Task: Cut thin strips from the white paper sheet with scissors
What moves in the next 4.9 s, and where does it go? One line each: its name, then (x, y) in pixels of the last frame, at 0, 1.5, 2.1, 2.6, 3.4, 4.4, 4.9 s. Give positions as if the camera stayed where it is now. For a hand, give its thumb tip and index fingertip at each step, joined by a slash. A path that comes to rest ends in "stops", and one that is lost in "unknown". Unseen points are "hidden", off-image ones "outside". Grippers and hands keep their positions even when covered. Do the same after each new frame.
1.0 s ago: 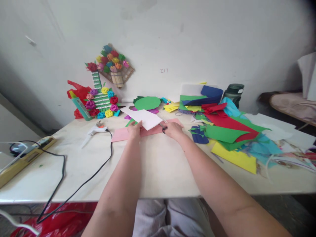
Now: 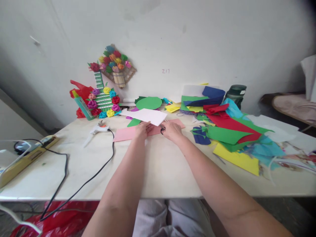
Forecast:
white paper sheet: (147, 116) (135, 112) (131, 118) (124, 121) stops
black-handled scissors: (162, 128) hidden (168, 121) (164, 124) (161, 127) stops
left hand: (151, 122)/(149, 121) (154, 121)/(152, 120) (155, 121)/(155, 117) (148, 119)/(148, 118) stops

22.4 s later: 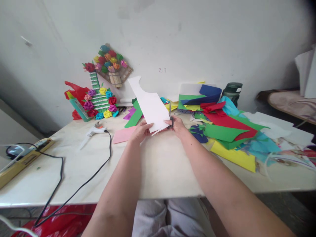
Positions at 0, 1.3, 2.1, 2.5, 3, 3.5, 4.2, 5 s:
white paper sheet: (151, 107) (159, 99) (149, 98) (144, 95) (149, 96) (155, 98) stops
black-handled scissors: (171, 118) (169, 118) (163, 121) (163, 126) (162, 129) stops
left hand: (154, 125)/(154, 121) (147, 118)/(146, 121) (137, 118)/(137, 119) (134, 118)/(134, 120) (137, 117)/(136, 119) stops
right hand: (164, 120)/(167, 119) (162, 118)/(168, 116) (157, 121)/(161, 119) (159, 127)/(163, 130) (159, 131)/(163, 133) (158, 133)/(163, 135) stops

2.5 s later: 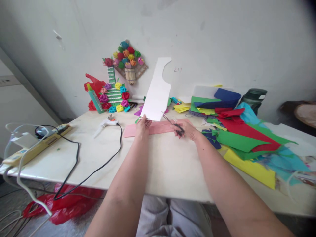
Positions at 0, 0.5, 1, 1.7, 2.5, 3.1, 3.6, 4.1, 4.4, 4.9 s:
white paper sheet: (157, 93) (162, 94) (168, 97) (168, 97) (168, 98) (167, 99) stops
right hand: (170, 127)/(173, 130) (170, 131)/(173, 133) (168, 132)/(173, 134) stops

